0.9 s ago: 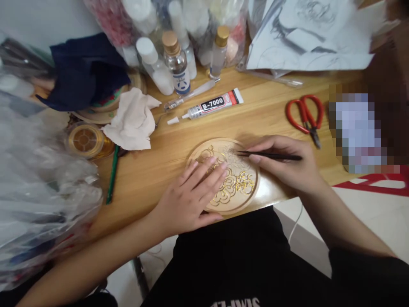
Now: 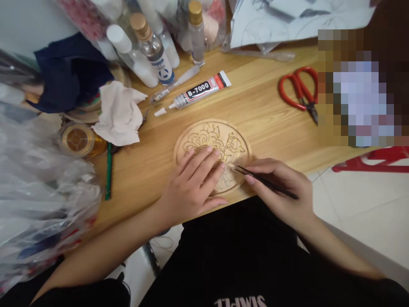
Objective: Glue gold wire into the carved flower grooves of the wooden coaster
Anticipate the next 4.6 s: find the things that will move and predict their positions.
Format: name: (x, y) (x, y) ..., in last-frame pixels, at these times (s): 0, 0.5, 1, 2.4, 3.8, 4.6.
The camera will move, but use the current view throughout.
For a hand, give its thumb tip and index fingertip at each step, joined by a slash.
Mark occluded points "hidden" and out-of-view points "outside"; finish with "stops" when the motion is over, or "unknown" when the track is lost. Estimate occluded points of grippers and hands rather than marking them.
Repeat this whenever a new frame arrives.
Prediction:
black tweezers: (266, 182) (260, 179) (264, 179) (258, 150) (249, 152) (256, 151)
left hand: (229, 202)/(224, 164) (228, 200)/(225, 164) (229, 200)/(225, 164) (223, 170)/(217, 140) (229, 176)/(221, 145) (227, 176)/(221, 145)
right hand: (247, 181)/(247, 172) (245, 179)/(236, 172) (245, 176)/(242, 169) (242, 150)/(240, 139) (233, 151)/(229, 144) (237, 151)/(235, 142)

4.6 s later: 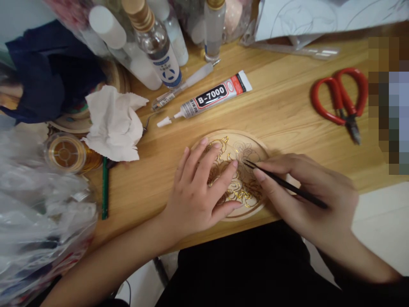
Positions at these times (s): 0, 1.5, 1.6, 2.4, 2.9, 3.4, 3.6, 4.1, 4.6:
round wooden coaster: (230, 175) (230, 176) (230, 176) (228, 176) (229, 175) (229, 175) (230, 175) (233, 177) (224, 183)
black tweezers: (286, 185) (282, 185) (282, 185) (278, 185) (279, 184) (280, 171) (281, 165) (296, 159) (295, 175)
left hand: (242, 204)/(236, 165) (242, 206)/(236, 165) (242, 206)/(236, 164) (242, 202)/(234, 162) (242, 203)/(234, 162) (240, 199)/(235, 163) (240, 200)/(235, 163) (236, 199)/(235, 165) (241, 214)/(232, 175)
right hand: (257, 177)/(258, 170) (254, 179)/(256, 173) (254, 179)/(256, 173) (255, 178)/(254, 173) (254, 177)/(253, 179) unknown

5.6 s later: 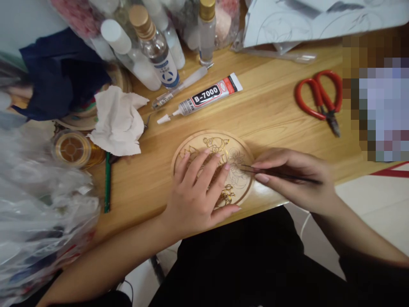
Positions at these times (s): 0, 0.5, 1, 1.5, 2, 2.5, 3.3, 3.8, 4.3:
black tweezers: (280, 175) (262, 158) (261, 154) (262, 160) (262, 159) (264, 163) (265, 162) (264, 167) (259, 177)
thin gold wire strand: hidden hidden hidden hidden (224, 151) (227, 146) (230, 147) (233, 146) (241, 145)
left hand: (240, 206)/(229, 166) (242, 205)/(228, 167) (242, 203)/(228, 167) (239, 201)/(228, 167) (238, 199)/(227, 167) stops
right hand: (256, 179)/(255, 170) (248, 164)/(239, 165) (242, 164)/(239, 162) (242, 166)/(236, 166) (242, 164)/(238, 164) (242, 166)/(240, 163) (243, 166)/(241, 161) (242, 166)/(241, 162) (241, 172)/(240, 165)

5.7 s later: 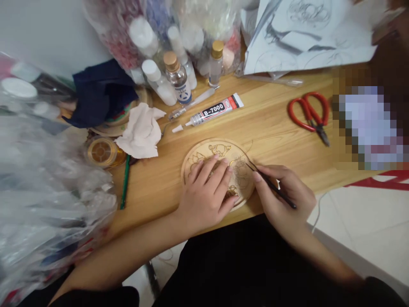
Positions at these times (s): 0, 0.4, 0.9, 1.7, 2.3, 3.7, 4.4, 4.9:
black tweezers: (271, 185) (282, 184) (289, 174) (276, 167) stops
thin gold wire strand: (248, 150) (234, 147) (217, 144) (215, 153) (215, 151) (215, 146) (215, 144) (215, 142)
left hand: (238, 194)/(232, 170) (245, 198)/(228, 167) (258, 188)/(221, 164) (228, 227)/(223, 173) (228, 226)/(220, 170) (226, 214)/(213, 160) (225, 205)/(217, 158) (223, 201)/(216, 159)
right hand: (253, 178)/(256, 169) (263, 175)/(266, 168) (267, 168)/(270, 163) (256, 165)/(259, 156) stops

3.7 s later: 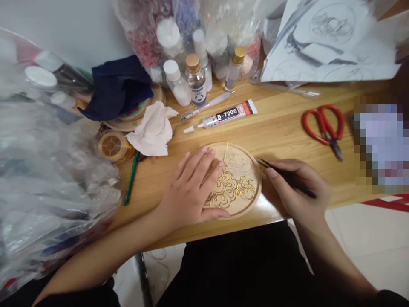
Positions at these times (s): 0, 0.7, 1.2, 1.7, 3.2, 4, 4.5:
black tweezers: (286, 177) (286, 178) (288, 181) (292, 190) (304, 198) (303, 199) (284, 165)
left hand: (232, 221)/(223, 164) (231, 211)/(226, 162) (229, 208)/(226, 163) (229, 204)/(226, 164) (221, 191)/(225, 163) stops
right hand: (266, 172)/(269, 165) (266, 173)/(268, 165) (266, 172)/(269, 166) (266, 172)/(269, 167) (267, 172)/(263, 163) (267, 172)/(265, 163) (283, 151)/(266, 148)

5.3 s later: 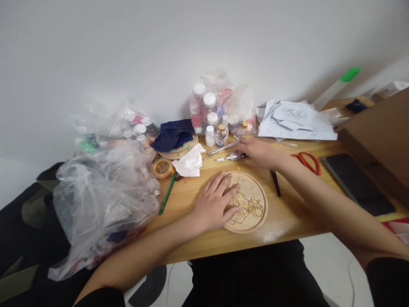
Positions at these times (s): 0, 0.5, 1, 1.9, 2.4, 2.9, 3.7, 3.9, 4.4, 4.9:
B-7000 glue tube: (235, 157) (245, 153) (245, 157) (260, 151) (281, 159) (273, 168) stops
right hand: (244, 157)/(234, 154) (225, 158)/(222, 157) (219, 159)/(217, 158) (267, 157)/(268, 149) (292, 146)/(290, 149) (277, 156)/(271, 160) stops

